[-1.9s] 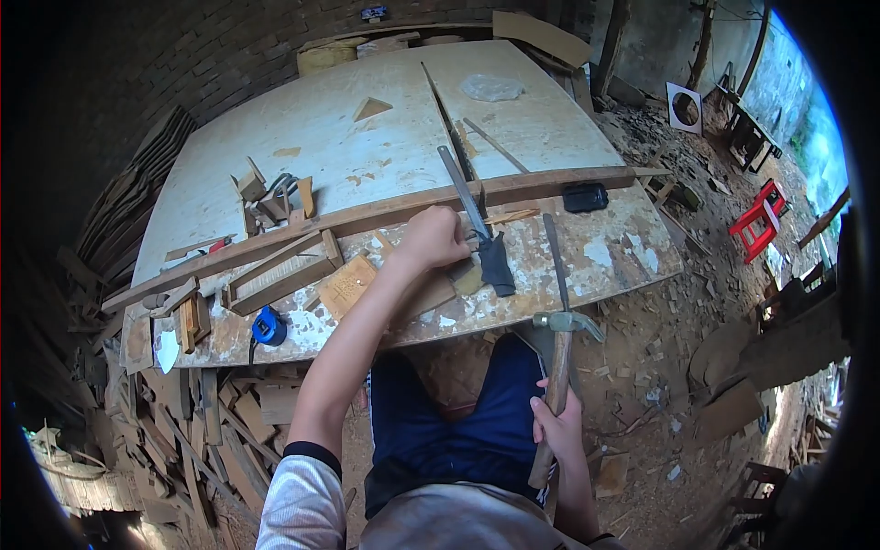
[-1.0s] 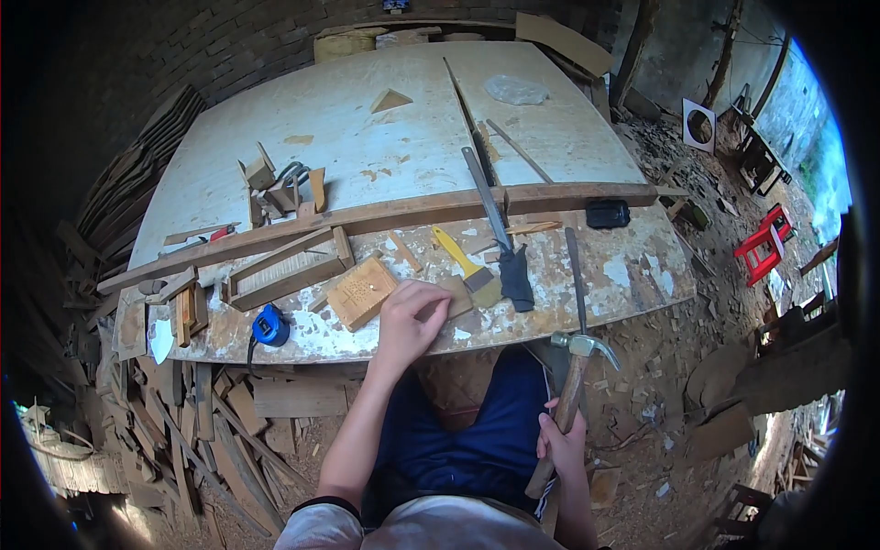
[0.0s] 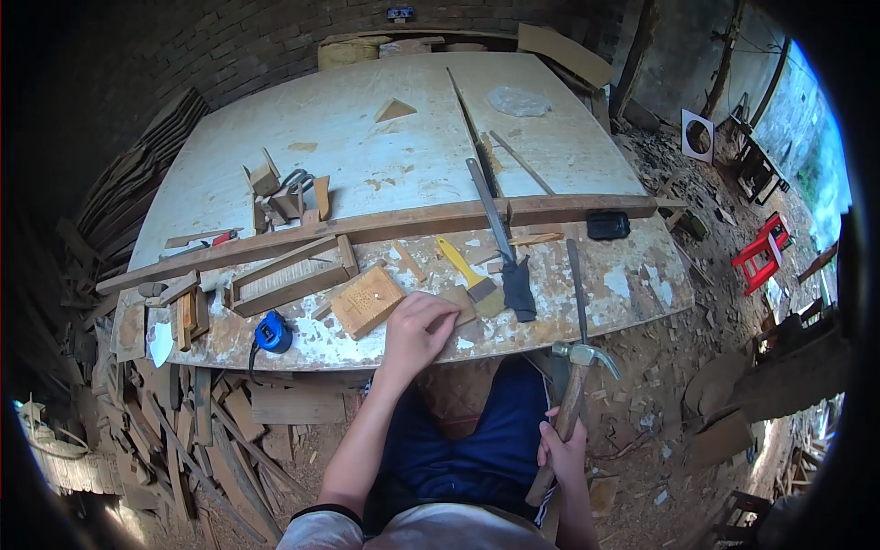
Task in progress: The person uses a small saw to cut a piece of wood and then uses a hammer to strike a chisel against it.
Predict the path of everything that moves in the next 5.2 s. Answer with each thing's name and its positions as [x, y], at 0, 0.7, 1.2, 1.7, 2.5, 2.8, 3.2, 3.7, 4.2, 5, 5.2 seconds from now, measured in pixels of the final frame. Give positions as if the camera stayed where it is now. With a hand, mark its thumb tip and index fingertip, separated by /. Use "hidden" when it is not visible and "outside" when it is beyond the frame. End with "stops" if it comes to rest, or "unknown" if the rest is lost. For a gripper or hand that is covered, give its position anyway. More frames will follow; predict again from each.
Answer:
claw hammer with wooden handle: [569, 407] [568, 407] [569, 407] [522, 388] [487, 367] stops
left hand: [453, 316]/[453, 309] [453, 317]/[455, 311] [452, 316]/[456, 298] [450, 315]/[450, 280] [449, 314]/[444, 277] stops
right hand: [542, 424]/[549, 416] [541, 424]/[548, 414] [543, 424]/[548, 415] [519, 403]/[506, 385] [478, 388]/[476, 356] [479, 389]/[478, 356] [479, 387]/[479, 355] [483, 386]/[480, 355] [478, 389]/[476, 356] stops

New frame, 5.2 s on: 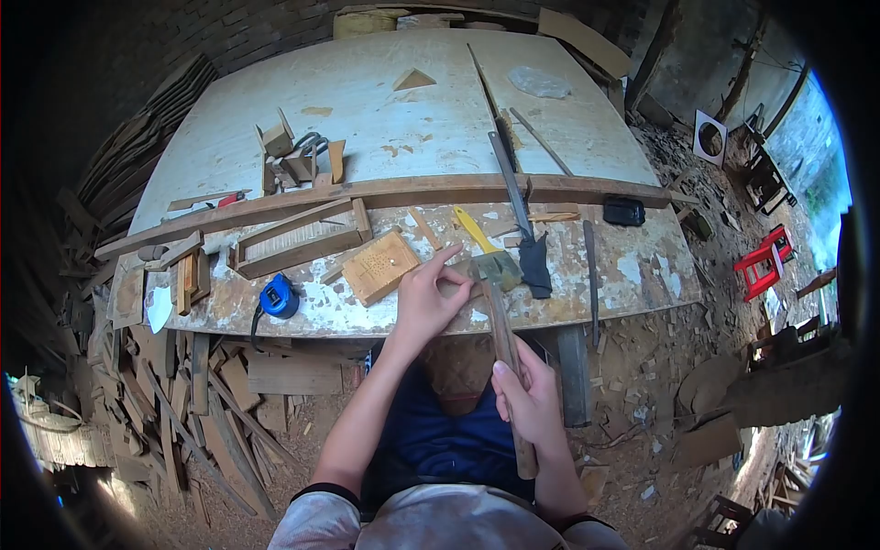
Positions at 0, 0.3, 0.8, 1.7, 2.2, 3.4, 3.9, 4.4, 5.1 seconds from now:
claw hammer with wooden handle: [505, 346] [505, 343] [504, 344] [533, 332] [532, 339] [516, 370] [518, 366] [513, 356] [509, 355]
left hand: [465, 284]/[460, 245] [466, 286]/[460, 244] [466, 286]/[459, 244] [451, 317]/[441, 289] [450, 317]/[440, 291] [464, 296]/[455, 268] [477, 283]/[468, 266] [472, 284]/[467, 271] [446, 267]/[456, 255]
right hand: [494, 363]/[493, 333] [493, 360]/[495, 329] [496, 358]/[492, 330] [535, 365]/[518, 323] [526, 370]/[511, 334] [519, 375]/[503, 358] [517, 372]/[507, 348] [514, 360]/[503, 339] [505, 360]/[499, 337]

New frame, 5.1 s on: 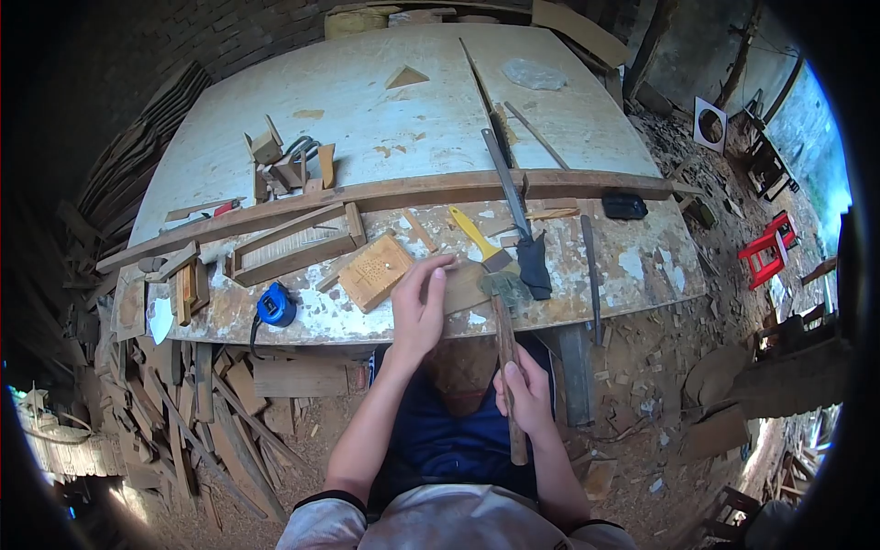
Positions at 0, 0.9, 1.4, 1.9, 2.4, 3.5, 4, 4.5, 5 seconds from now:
left hand: [440, 271]/[450, 258] [441, 286]/[436, 285] [461, 284]/[454, 279] [465, 290]/[464, 284] [460, 284]/[462, 278] [462, 289]/[461, 264] [462, 288]/[459, 260] stops

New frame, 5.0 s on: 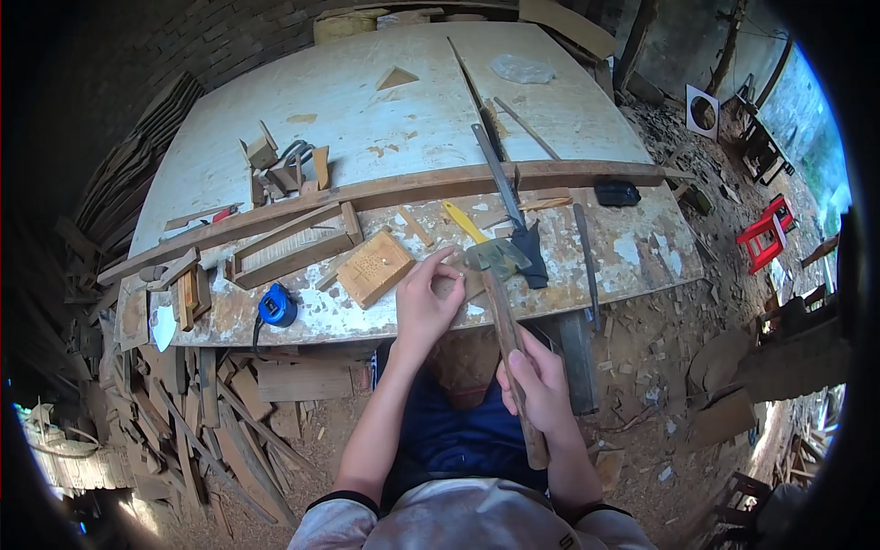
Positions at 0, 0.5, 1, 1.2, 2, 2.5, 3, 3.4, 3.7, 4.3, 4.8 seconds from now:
claw hammer with wooden handle: [509, 340] [498, 339] [506, 344] [500, 340] [528, 330] [514, 337] [502, 343] stops
left hand: [458, 280]/[451, 249] [458, 281]/[450, 247] [458, 280]/[448, 246] [458, 283]/[449, 247] [442, 304]/[438, 287] [442, 305]/[436, 286] [443, 306]/[437, 288] [460, 276]/[453, 255] [464, 273]/[456, 252] [446, 267]/[449, 250] [433, 294]/[436, 282]
right hand: [507, 348]/[495, 319] [499, 349]/[488, 322] [504, 353]/[490, 324] [500, 347]/[488, 321] [524, 365]/[509, 319] unknown

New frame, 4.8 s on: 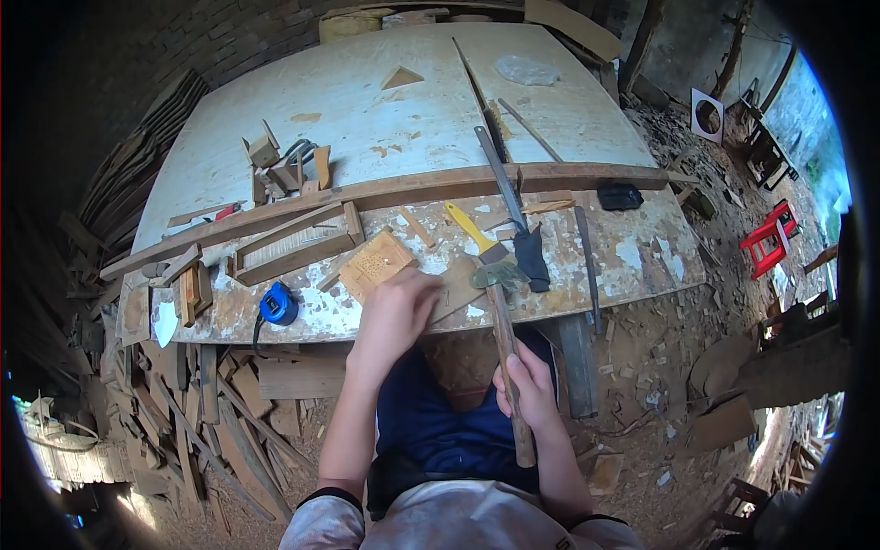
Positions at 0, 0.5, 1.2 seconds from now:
left hand: [433, 296]/[437, 283] [453, 298]/[447, 297] [458, 276]/[459, 266]

